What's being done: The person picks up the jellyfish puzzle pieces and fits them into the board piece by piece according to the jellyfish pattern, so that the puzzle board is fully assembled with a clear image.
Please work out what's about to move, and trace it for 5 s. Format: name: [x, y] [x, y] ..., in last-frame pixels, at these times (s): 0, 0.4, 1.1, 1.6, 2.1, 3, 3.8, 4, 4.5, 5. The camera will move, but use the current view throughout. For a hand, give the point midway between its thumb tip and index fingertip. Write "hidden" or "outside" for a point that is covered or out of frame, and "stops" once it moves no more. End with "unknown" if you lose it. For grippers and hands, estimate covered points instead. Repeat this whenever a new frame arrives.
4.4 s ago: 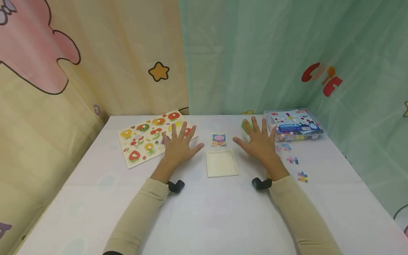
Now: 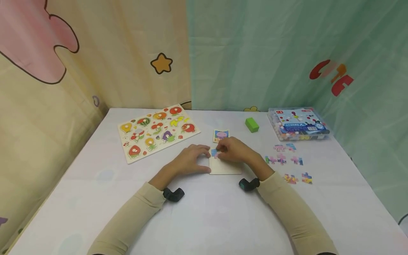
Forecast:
pink jellyfish head puzzle piece: [280, 148] [280, 148] [280, 148] [280, 148] [280, 148] [280, 148] [273, 144] [258, 141] [223, 151] [223, 152]
right hand: [217, 154] [216, 153] [216, 154] [217, 153] [253, 142] [282, 148] [273, 145] [258, 142] [225, 153] [225, 154]

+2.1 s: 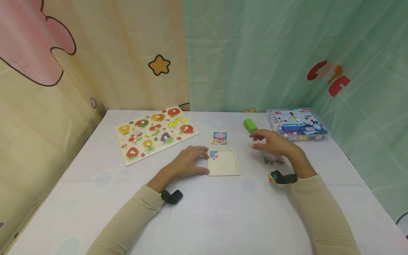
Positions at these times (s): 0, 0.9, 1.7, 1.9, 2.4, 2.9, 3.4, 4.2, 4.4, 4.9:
pink jellyfish head puzzle piece: [278, 149] [278, 149] [271, 145] [256, 141] [221, 152] stops
right hand: [252, 143] [280, 148] [272, 146] [257, 143] [224, 154] [224, 155] [223, 154] [221, 155] [221, 153] [251, 143]

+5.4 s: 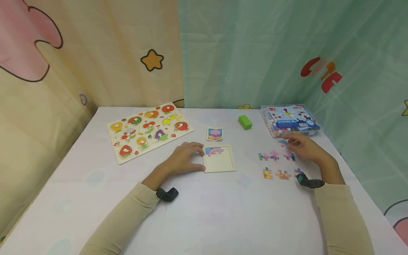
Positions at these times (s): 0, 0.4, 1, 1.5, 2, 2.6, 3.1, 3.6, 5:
blue and pink corner puzzle piece: [284, 143] [284, 144] [285, 145] [287, 145] [261, 144] [227, 150] stops
right hand: [285, 142] [286, 144] [286, 144] [287, 146] [262, 145] [227, 150] [227, 151] [225, 150] [259, 150]

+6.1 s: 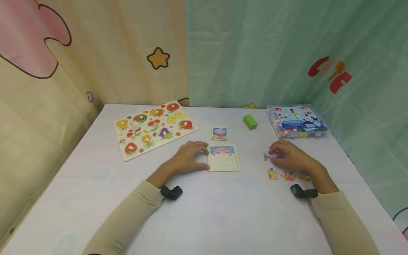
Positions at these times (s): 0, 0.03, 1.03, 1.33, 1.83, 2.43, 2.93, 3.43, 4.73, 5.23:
green and pink edge puzzle piece: [270, 156] [270, 156] [234, 148] [216, 154] [215, 157] stops
right hand: [271, 159] [271, 158] [235, 149] [217, 156] [216, 158] [215, 158] [215, 158] [214, 158] [281, 158] [282, 159]

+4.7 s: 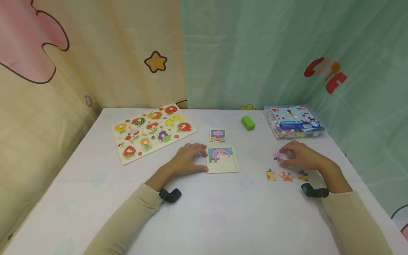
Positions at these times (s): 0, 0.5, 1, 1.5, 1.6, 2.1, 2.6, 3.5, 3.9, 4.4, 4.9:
pink and purple puzzle piece: [279, 157] [278, 157] [276, 153] [251, 146] [244, 147] [221, 158] stops
right hand: [279, 158] [280, 159] [277, 155] [252, 148] [245, 149] [222, 159] [222, 161] [221, 161] [221, 161] [240, 155] [294, 159]

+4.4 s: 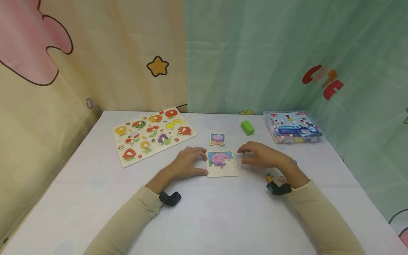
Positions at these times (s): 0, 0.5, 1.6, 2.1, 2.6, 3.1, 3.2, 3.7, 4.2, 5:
pink and blue edge puzzle piece: [292, 163] [292, 163] [286, 158] [251, 158] [228, 161] stops
right hand: [240, 158] [293, 163] [287, 160] [253, 160] [228, 163] stops

